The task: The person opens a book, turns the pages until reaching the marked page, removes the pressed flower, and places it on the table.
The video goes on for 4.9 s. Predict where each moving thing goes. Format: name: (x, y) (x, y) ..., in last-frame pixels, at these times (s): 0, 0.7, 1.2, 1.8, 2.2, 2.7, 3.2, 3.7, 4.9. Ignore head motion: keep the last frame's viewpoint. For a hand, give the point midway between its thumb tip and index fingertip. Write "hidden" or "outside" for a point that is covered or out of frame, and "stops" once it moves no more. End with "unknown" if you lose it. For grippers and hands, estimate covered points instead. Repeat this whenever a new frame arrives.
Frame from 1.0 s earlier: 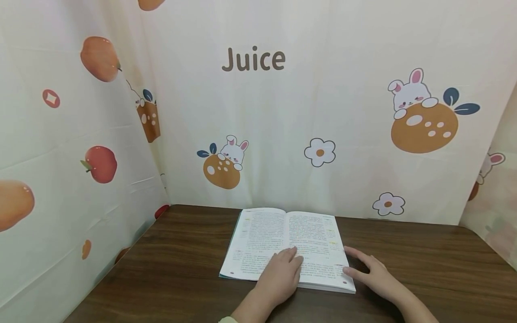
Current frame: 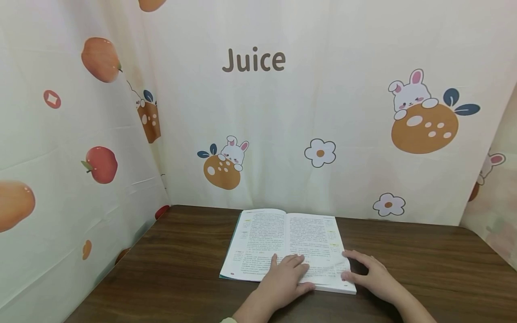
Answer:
left hand: (314, 280) (312, 277) (310, 276) (308, 260) (305, 258) (303, 263) (303, 268) (297, 267) (308, 273)
right hand: (344, 267) (351, 252) (350, 255) (349, 256) unknown

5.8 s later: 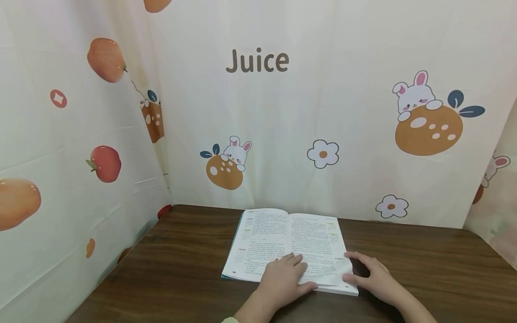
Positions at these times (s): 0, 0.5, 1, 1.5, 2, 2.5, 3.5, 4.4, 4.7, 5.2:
left hand: (313, 280) (310, 277) (306, 256) (305, 259) (295, 251) (293, 261) (287, 263) (318, 283) stops
right hand: (346, 267) (350, 256) (352, 255) unknown

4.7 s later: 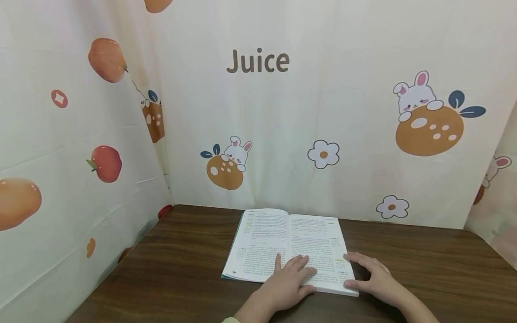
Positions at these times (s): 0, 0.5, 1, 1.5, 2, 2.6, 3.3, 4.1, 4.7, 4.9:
left hand: (319, 283) (319, 283) (316, 280) (313, 266) (307, 266) (295, 260) (295, 266) (314, 280) stops
right hand: (346, 272) (347, 261) (348, 258) (354, 253) (354, 253) (353, 254) (351, 255) (347, 271) (346, 268) (346, 266)

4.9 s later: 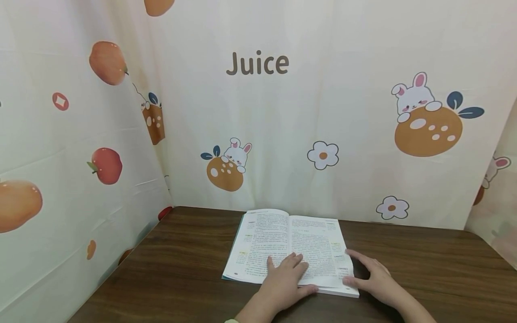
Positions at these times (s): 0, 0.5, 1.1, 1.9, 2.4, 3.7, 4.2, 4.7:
left hand: (315, 280) (313, 277) (309, 259) (303, 255) (304, 260) (309, 274) (310, 276) (310, 264)
right hand: (346, 266) (353, 256) (354, 257) (353, 257) (349, 260) (346, 271) (349, 260) (353, 255)

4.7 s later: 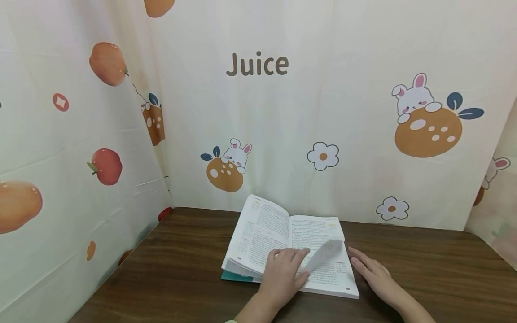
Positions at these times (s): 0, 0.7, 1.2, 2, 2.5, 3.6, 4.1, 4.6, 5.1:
left hand: (310, 265) (300, 256) (302, 268) (304, 273) (317, 290) (318, 288) (317, 285) (312, 278) (305, 257)
right hand: (353, 255) (353, 257) (352, 257) (350, 259) (347, 271) unknown

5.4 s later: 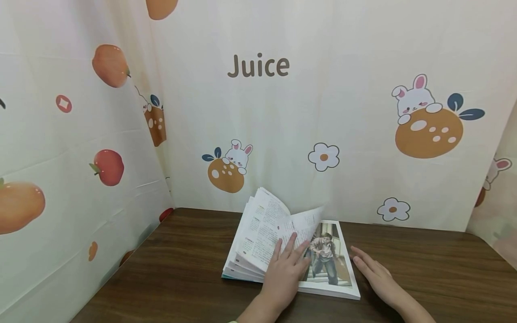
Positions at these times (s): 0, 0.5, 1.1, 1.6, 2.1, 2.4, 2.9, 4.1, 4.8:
left hand: (308, 266) (303, 271) (300, 266) (301, 268) (302, 270) (313, 276) (315, 285) (313, 276) (301, 255)
right hand: (356, 255) (355, 256) (354, 257) (352, 257) (352, 258) (352, 258) (347, 271) (350, 261) (350, 261)

